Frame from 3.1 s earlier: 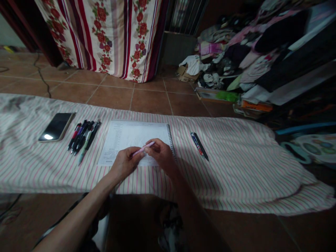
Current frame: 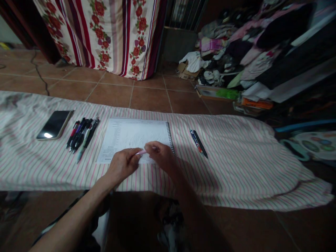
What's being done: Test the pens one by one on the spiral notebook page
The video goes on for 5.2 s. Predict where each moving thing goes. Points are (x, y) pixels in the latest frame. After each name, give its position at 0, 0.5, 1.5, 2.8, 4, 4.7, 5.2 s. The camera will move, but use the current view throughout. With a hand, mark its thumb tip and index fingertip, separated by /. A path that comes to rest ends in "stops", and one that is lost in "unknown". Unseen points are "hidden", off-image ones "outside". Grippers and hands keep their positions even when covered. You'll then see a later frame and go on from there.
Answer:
right hand: (146, 146)/(147, 147) (153, 146)/(150, 144) (150, 144)/(147, 143) (151, 143)/(149, 145) (152, 141)/(148, 140) stops

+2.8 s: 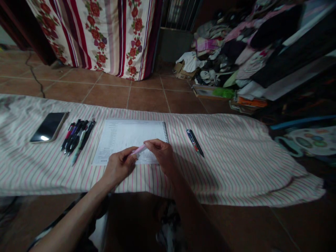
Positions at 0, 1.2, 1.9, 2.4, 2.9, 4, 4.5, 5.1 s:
right hand: (146, 143)/(145, 145) (147, 141)/(144, 140) stops

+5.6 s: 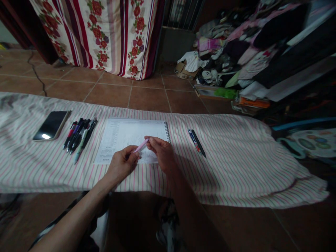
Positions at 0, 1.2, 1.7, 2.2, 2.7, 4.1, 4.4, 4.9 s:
pink pen: (138, 149) (132, 140) (132, 141) (133, 141) (134, 137) (128, 137) (129, 137) (133, 137)
left hand: (139, 152)/(140, 149) (136, 144)/(135, 144) (134, 139)/(133, 139) (133, 139)/(133, 140) (137, 138)/(136, 134) (128, 137)/(127, 136) (129, 136)/(128, 135) (137, 139)/(136, 135)
right hand: (150, 138)/(145, 138) (144, 142)/(143, 140) (140, 148)/(138, 147) (138, 150)/(138, 145) (143, 147)/(143, 144) (143, 141)/(139, 139) (146, 138)/(143, 136) (150, 138)/(148, 134)

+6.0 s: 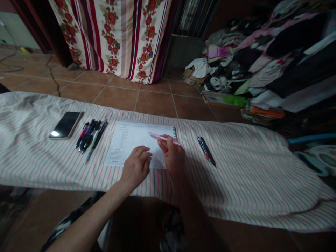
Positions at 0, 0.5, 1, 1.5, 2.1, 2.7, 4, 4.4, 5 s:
pink pen: (165, 139) (159, 142) (161, 141) (172, 139) (172, 138) (185, 139) (240, 152) (263, 159) (231, 152)
right hand: (168, 136)/(164, 136) (156, 141)/(155, 138) (158, 141)/(155, 139) (172, 137)/(170, 137) (172, 137)/(168, 137) (183, 137)/(180, 135) (237, 149)/(222, 150) (249, 161)/(253, 159) (228, 155)/(225, 151)

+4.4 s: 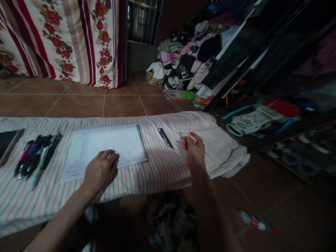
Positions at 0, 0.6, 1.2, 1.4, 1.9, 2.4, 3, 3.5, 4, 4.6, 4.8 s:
pink pen: (189, 132) (179, 134) (182, 133) (179, 134) stops
pale green pen: (40, 167) (40, 167) (40, 167) (40, 167) (40, 167) (42, 155) (39, 153) (54, 152) (81, 150) (87, 147) (90, 148)
left hand: (116, 160)/(118, 156) (117, 159)/(119, 155) (116, 160)/(119, 155) (115, 161)/(118, 157) (91, 161)/(97, 157) (42, 167)/(38, 166) (41, 166)/(36, 160) (50, 163)/(49, 158) (81, 153)/(80, 148) (92, 148)/(88, 149) (98, 148)/(94, 147)
right hand: (186, 136)/(190, 134) (180, 137)/(179, 134) (180, 135)/(180, 131) (178, 133)/(177, 129) (133, 144)/(132, 141) (113, 159)/(106, 156) (114, 159)/(108, 155) (113, 155)/(107, 153) (108, 155)/(102, 153) (105, 151)/(102, 152) (110, 147)/(110, 148)

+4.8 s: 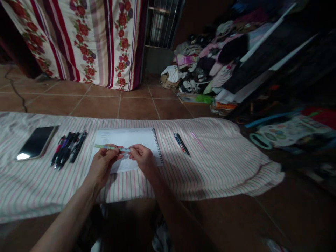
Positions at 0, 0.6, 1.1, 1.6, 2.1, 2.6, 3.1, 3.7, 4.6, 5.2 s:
pale green pen: (113, 148) (136, 158) (132, 153) stops
left hand: (120, 149)/(117, 147) (134, 160)/(138, 154) (132, 156)/(134, 155) (131, 157)/(132, 155) (130, 156)/(133, 160) stops
right hand: (131, 149)/(129, 150) (149, 143)/(148, 141) (141, 143)/(138, 144) (137, 145)/(134, 147) (136, 146)/(132, 147) (134, 145)/(133, 148) (136, 145)/(132, 147) (138, 143)/(134, 144) (136, 145)/(136, 149) (136, 145)/(135, 147)

